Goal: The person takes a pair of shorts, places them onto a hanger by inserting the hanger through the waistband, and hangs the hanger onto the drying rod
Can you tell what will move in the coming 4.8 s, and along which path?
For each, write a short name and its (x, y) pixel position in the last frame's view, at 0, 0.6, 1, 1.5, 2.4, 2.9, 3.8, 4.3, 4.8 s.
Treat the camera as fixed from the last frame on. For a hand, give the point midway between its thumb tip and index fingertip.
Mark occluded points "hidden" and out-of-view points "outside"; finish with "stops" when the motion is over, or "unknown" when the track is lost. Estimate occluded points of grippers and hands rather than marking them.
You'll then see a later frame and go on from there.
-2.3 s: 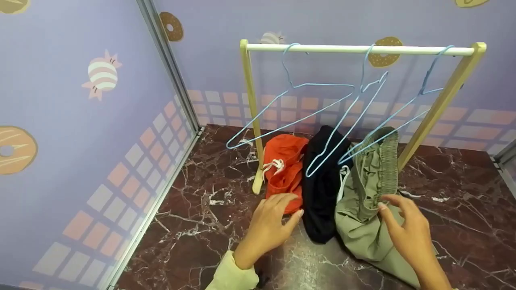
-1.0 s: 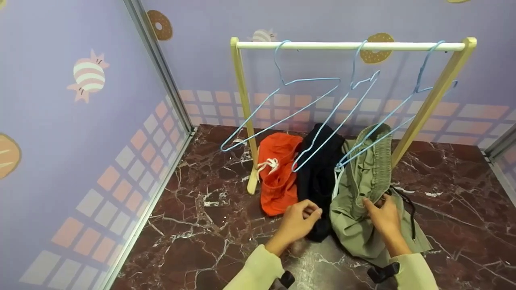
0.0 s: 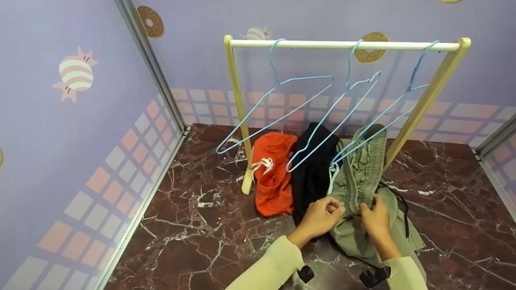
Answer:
olive green shorts: (363, 197) (366, 197) (366, 200) (366, 204) (360, 210) (360, 215) (357, 218) (355, 221) (350, 221)
left hand: (341, 205) (349, 193) (346, 187) (336, 179) (325, 172) (324, 172) (319, 171) (310, 169) unknown
right hand: (362, 195) (360, 193) (362, 195) (359, 208) (364, 231) (388, 239) (401, 210) (403, 206) (399, 204)

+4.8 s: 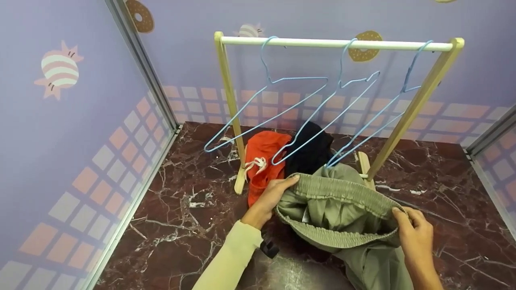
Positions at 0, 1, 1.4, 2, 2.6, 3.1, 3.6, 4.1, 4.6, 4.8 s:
olive green shorts: (343, 222) (339, 224) (337, 224) (334, 225) (329, 225) stops
light blue wire hanger: (390, 112) (390, 112) (390, 112) (390, 112) (390, 112) (390, 112) (388, 112) (385, 108) (376, 98) (380, 102)
right hand: (391, 204) (365, 209) (369, 191) (354, 163) (348, 146) (341, 139) (340, 139) (345, 138) (347, 139) (346, 143)

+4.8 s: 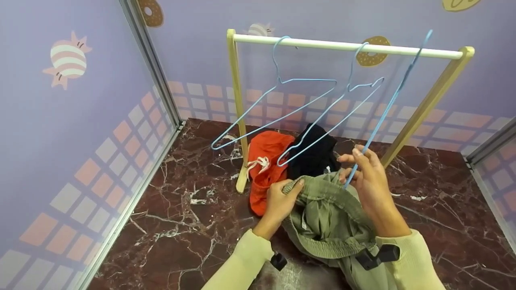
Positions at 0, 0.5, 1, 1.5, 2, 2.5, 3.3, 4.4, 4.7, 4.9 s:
light blue wire hanger: (389, 106) (397, 117) (394, 135) (388, 149) (391, 161) (391, 170) (382, 182) (371, 188) (367, 190) (362, 192)
left hand: (299, 183) (298, 183) (298, 182) (296, 182) (294, 182) (291, 183) (290, 182) (283, 176) (277, 177) (275, 176)
right hand: (353, 146) (355, 159) (359, 176) (366, 192) (368, 202) (369, 210) (364, 219) (362, 225) (362, 228) (362, 232)

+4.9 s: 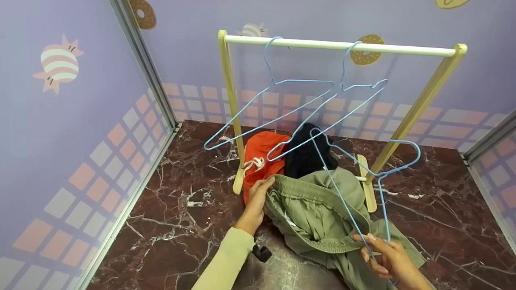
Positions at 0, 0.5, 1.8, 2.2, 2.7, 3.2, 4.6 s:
light blue wire hanger: (358, 192) (344, 197) (330, 219) (325, 224) (323, 222) (318, 221) (322, 218)
left hand: (271, 177) (266, 175) (264, 174) (265, 178) (265, 181) (272, 185) (299, 204)
right hand: (359, 232) (357, 241) (369, 261) (373, 264) (371, 263) (367, 260) (373, 251)

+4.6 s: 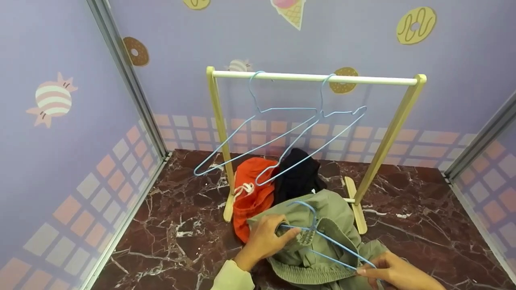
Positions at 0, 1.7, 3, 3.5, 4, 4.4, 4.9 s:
olive green shorts: (316, 243) (317, 240) (316, 239) (318, 239) (322, 243) (329, 246) (330, 249)
light blue wire hanger: (313, 242) (311, 241) (314, 233) (310, 232) (306, 229) stops
left hand: (289, 228) (295, 230) (287, 221) (283, 219) (277, 216) stops

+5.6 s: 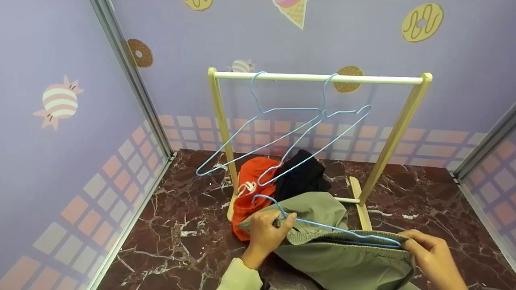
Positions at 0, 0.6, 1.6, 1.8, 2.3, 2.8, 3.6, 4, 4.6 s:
olive green shorts: (332, 250) (327, 248) (321, 246) (319, 246) (315, 245) (316, 245) (316, 245) (318, 245) (320, 245)
light blue wire hanger: (305, 228) (305, 233) (308, 236) (307, 236) (309, 240) (310, 238) (311, 239) (315, 235) (318, 234)
left hand: (281, 218) (289, 222) (292, 222) (293, 223) (298, 227) (295, 226) (297, 227) (290, 223) (277, 216)
right hand: (394, 235) (386, 231) (360, 231) (357, 232) (344, 236) (357, 253) (358, 257) (365, 254) (368, 253)

